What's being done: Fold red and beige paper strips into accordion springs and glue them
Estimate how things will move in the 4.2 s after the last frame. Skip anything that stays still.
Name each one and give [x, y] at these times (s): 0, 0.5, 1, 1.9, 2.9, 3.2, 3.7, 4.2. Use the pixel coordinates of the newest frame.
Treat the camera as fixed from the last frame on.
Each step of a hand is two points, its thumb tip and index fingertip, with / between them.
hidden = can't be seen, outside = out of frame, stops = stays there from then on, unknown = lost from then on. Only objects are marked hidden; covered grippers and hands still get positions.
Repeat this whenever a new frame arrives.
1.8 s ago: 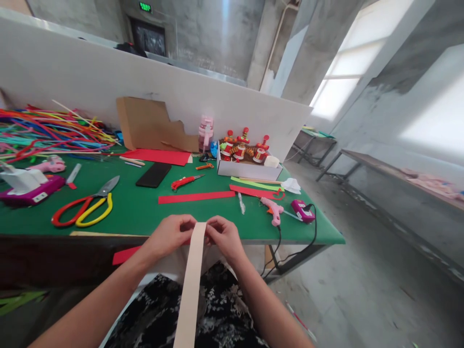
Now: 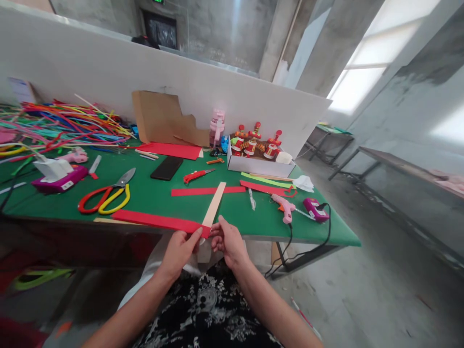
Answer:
joined red and beige paper strips: [205, 230] [203, 236] [203, 236] [205, 238] [200, 235] [199, 235] [196, 217] [174, 202]
left hand: [207, 227]/[197, 248] [206, 231]/[200, 248] [205, 231]/[200, 245] [205, 236]/[200, 252] [205, 234]/[201, 235] [205, 233]/[202, 232] [201, 214]/[196, 216] [178, 200]/[173, 200]
right hand: [214, 214]/[211, 230] [204, 229]/[207, 238] [207, 233]/[203, 240] [212, 230]/[209, 239] [202, 233]/[204, 235] [207, 229]/[205, 232] [222, 214]/[220, 208] [198, 205]/[193, 194]

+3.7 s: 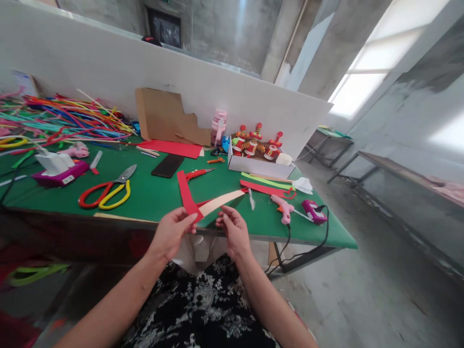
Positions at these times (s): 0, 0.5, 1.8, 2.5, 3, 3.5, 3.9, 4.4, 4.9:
joined red and beige paper strips: [196, 215] [175, 199] [197, 214] [200, 212] [207, 204] [202, 209] [203, 211] stops
left hand: [202, 212]/[196, 214] [179, 197]/[174, 197] [201, 211]/[194, 216] [206, 210]/[199, 214] [208, 203]/[206, 205] [200, 206]/[199, 211] [201, 207]/[199, 210] [202, 211]/[202, 213] [207, 212]/[204, 214]
right hand: [222, 213]/[220, 207] [198, 203]/[193, 192] [199, 210]/[200, 210] [201, 207]/[203, 211] [208, 200]/[209, 203] [203, 206]/[204, 208] [205, 207]/[206, 210] [202, 213]/[205, 217] [204, 214]/[206, 218]

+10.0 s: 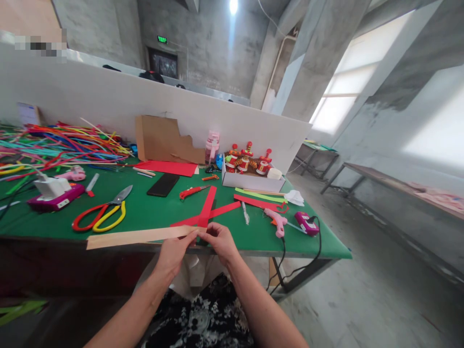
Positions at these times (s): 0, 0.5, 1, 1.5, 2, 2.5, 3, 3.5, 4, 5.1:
joined red and beige paper strips: [202, 229] [201, 230] [202, 230] [202, 229] [200, 233] [198, 247] [199, 251] [194, 247] [196, 247] [201, 242]
left hand: [200, 229]/[196, 233] [199, 229]/[197, 233] [200, 228]/[197, 231] [201, 229]/[198, 232] [202, 234]/[199, 236] [200, 249]/[198, 248] [202, 254]/[199, 251] [201, 251]/[195, 249] [198, 253]/[193, 253] [200, 240]/[198, 242]
right hand: [196, 233]/[206, 236] [196, 232]/[205, 233] [196, 232]/[205, 233] [197, 232]/[205, 232] [201, 229]/[204, 236] [200, 241]/[203, 249] [201, 246]/[204, 250] [202, 252]/[194, 247] [206, 241]/[200, 242] [206, 239]/[201, 242]

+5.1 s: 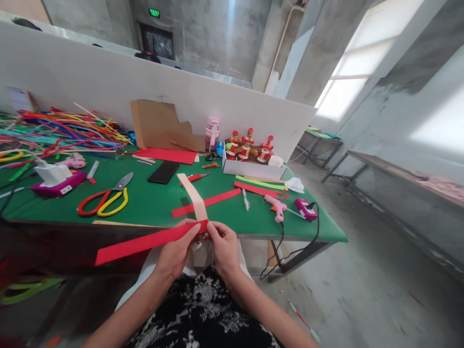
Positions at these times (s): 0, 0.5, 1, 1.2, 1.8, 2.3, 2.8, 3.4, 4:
joined red and beige paper strips: [202, 225] [205, 227] [204, 225] [204, 226] [204, 230] [203, 233] [203, 235] stops
left hand: [201, 223]/[200, 225] [204, 227]/[201, 234] [204, 226]/[202, 232] [206, 228]/[202, 233] [203, 231]/[197, 238] [206, 236]/[200, 244] [204, 238]/[199, 246] [208, 241]/[203, 248] [206, 238]/[204, 243]
right hand: [207, 222]/[203, 225] [206, 221]/[203, 223] [203, 226]/[202, 231] [203, 227]/[202, 232] [202, 233]/[204, 240] [204, 233]/[204, 238] [202, 233]/[204, 239] [205, 232]/[205, 239] [201, 233]/[202, 241]

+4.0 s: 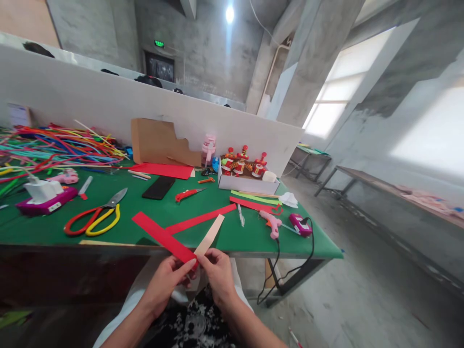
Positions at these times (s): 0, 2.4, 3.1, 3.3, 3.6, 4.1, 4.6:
joined red and beige paper strips: [196, 257] [193, 234] [204, 258] [204, 259] [202, 251] stops
left hand: [200, 258]/[197, 264] [196, 233]/[194, 236] [210, 256]/[206, 263] [208, 259]/[205, 266] [207, 251]/[202, 251] stops
right hand: [195, 253]/[196, 261] [269, 150]/[264, 153] [202, 251]/[203, 257] [202, 253]/[206, 262] [216, 238]/[208, 245] [206, 241]/[204, 246] [204, 242]/[204, 244]

